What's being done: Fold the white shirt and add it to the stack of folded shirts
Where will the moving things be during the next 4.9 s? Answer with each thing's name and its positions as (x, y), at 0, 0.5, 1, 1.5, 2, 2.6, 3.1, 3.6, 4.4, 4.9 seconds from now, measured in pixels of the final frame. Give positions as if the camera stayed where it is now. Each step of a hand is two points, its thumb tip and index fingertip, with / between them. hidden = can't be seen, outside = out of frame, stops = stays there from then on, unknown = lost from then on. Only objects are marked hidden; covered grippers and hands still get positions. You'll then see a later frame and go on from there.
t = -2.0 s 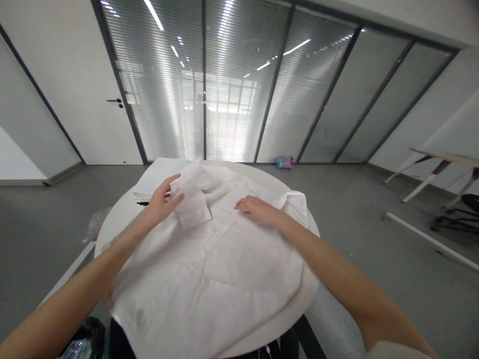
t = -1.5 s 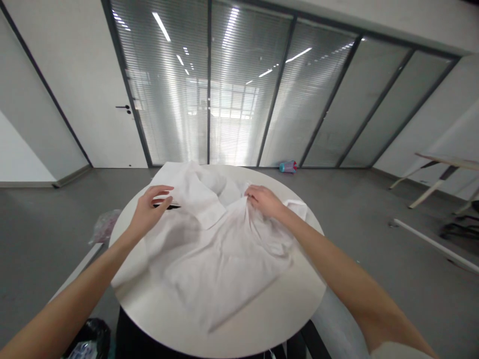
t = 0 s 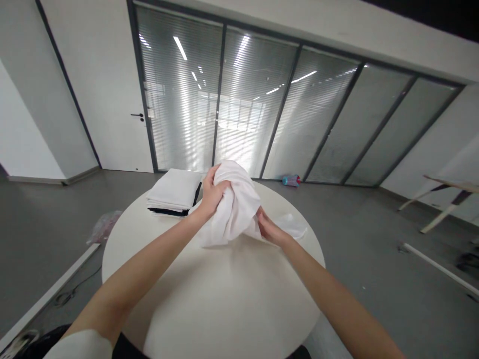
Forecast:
white shirt: (232, 204) (245, 196) (248, 201) (233, 192) stops
white shirt: (175, 186) (175, 186) (175, 186) (175, 187) (208, 169) (230, 211) (242, 205) (213, 246) (213, 247) (231, 254)
left hand: (227, 181)/(223, 165) (236, 205)/(241, 198) (209, 216)/(211, 212) (160, 190)/(155, 187) (195, 203)/(197, 178) (231, 243)/(228, 239) (217, 233)/(217, 238) (172, 288)/(189, 273) (210, 220)/(213, 224) (221, 233)/(219, 231)
right hand: (253, 214)/(242, 211) (245, 188)/(243, 183) (225, 204)/(233, 191) (193, 207)/(196, 188) (221, 176)/(221, 173) (250, 214)/(253, 203) (284, 187)/(282, 186) (270, 203)/(271, 199) (230, 231)/(231, 231) (276, 284)/(282, 291)

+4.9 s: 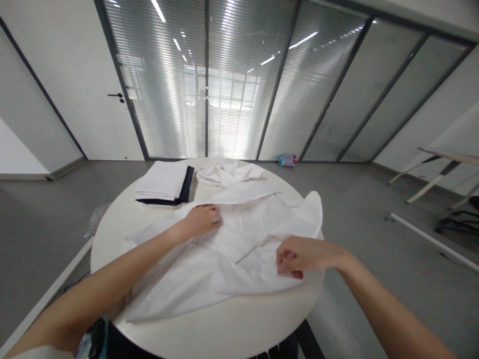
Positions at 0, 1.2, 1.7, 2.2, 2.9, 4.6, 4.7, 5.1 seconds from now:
white shirt: (228, 244) (233, 242) (237, 244) (244, 234) (250, 220) (242, 202) (245, 195) (241, 192)
left hand: (218, 220)/(216, 217) (231, 219)/(227, 220) (249, 238)/(244, 231) (237, 221)/(237, 220) (244, 193)/(253, 179) (225, 178)/(231, 183) (218, 177)/(225, 180) (172, 193)/(169, 181)
right hand: (278, 268)/(283, 275) (259, 183)/(275, 168) (286, 182)/(291, 164) (302, 187)/(307, 186) (275, 193)/(259, 192) (240, 181)/(247, 167) (245, 171)/(255, 157) (221, 183)/(232, 169)

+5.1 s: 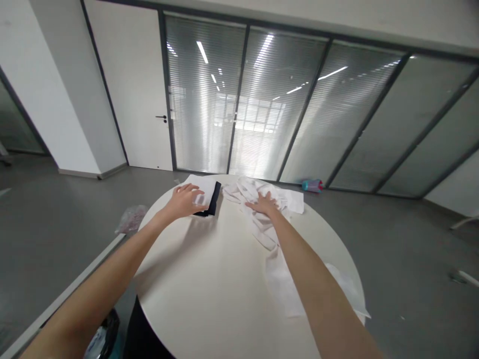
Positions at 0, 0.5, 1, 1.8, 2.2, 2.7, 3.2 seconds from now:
white shirt: (268, 214) (271, 215) (275, 242) stops
white shirt: (199, 186) (197, 192) (220, 188) (209, 189) (222, 199) (223, 198) (226, 197)
left hand: (206, 206)/(204, 194) (186, 193)/(181, 190) (214, 201)/(215, 194) (145, 182)/(143, 177) (197, 201)/(196, 196) (210, 205)/(212, 205) (214, 207)/(217, 208)
right hand: (247, 202)/(259, 190) (241, 195)/(248, 183) (235, 192)/(247, 175) (268, 182)/(267, 177) (253, 199)/(250, 195) (223, 174)/(224, 163) (217, 197)/(216, 199)

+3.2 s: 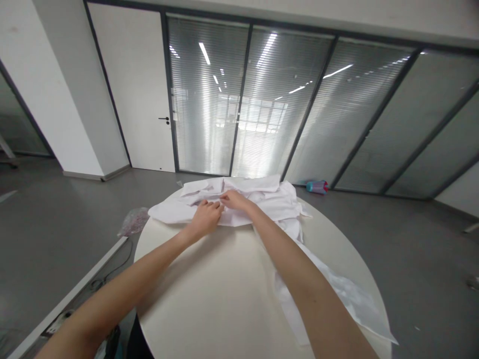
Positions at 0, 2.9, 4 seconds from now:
white shirt: (231, 202) (275, 205) (290, 212)
navy shirt: hidden (204, 203) (238, 239)
left hand: (219, 213)/(222, 213) (192, 207)/(187, 208) (233, 243)/(229, 233)
right hand: (221, 201)/(220, 204) (290, 205)/(297, 198) (269, 223)/(265, 220)

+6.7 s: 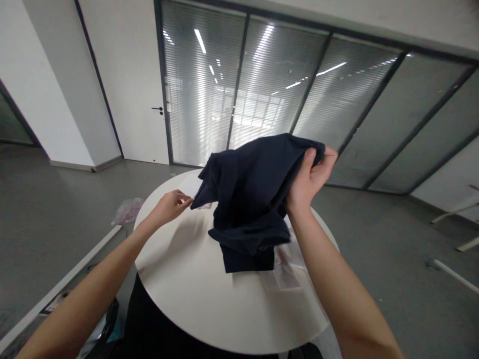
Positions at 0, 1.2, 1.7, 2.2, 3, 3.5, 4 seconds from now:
navy shirt: (253, 194) (291, 154) (272, 183) stops
white shirt: (191, 186) (191, 186) (197, 191) (201, 186) (201, 222) (217, 219) (213, 217)
left hand: (193, 199)/(194, 201) (210, 198)/(208, 185) (186, 196)/(178, 187) (210, 193)/(216, 186) (186, 208)/(192, 202) (167, 188)/(170, 183) (205, 182)/(210, 176)
right hand: (319, 148)/(310, 146) (286, 149)/(304, 135) (249, 190)/(256, 181) (244, 176)/(243, 170) (202, 213)/(212, 213) (276, 213)/(280, 225) (210, 218)/(203, 217)

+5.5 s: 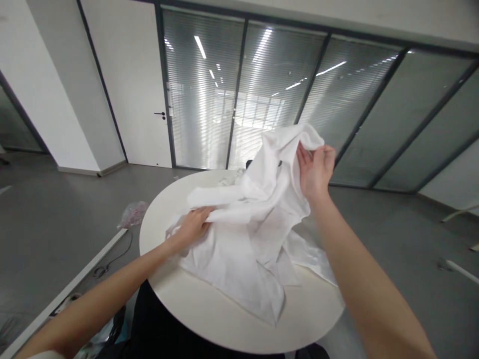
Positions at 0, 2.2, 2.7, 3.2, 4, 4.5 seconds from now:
white shirt: (305, 254) (282, 234) (274, 228) hidden hidden hidden
navy shirt: (249, 164) (280, 207) (233, 200) (201, 197) (183, 177) (183, 176)
white shirt: (251, 224) (278, 187) (245, 187) (207, 180) stops
right hand: (320, 145)/(315, 150) (330, 233)/(324, 235) (258, 186)/(266, 180) unknown

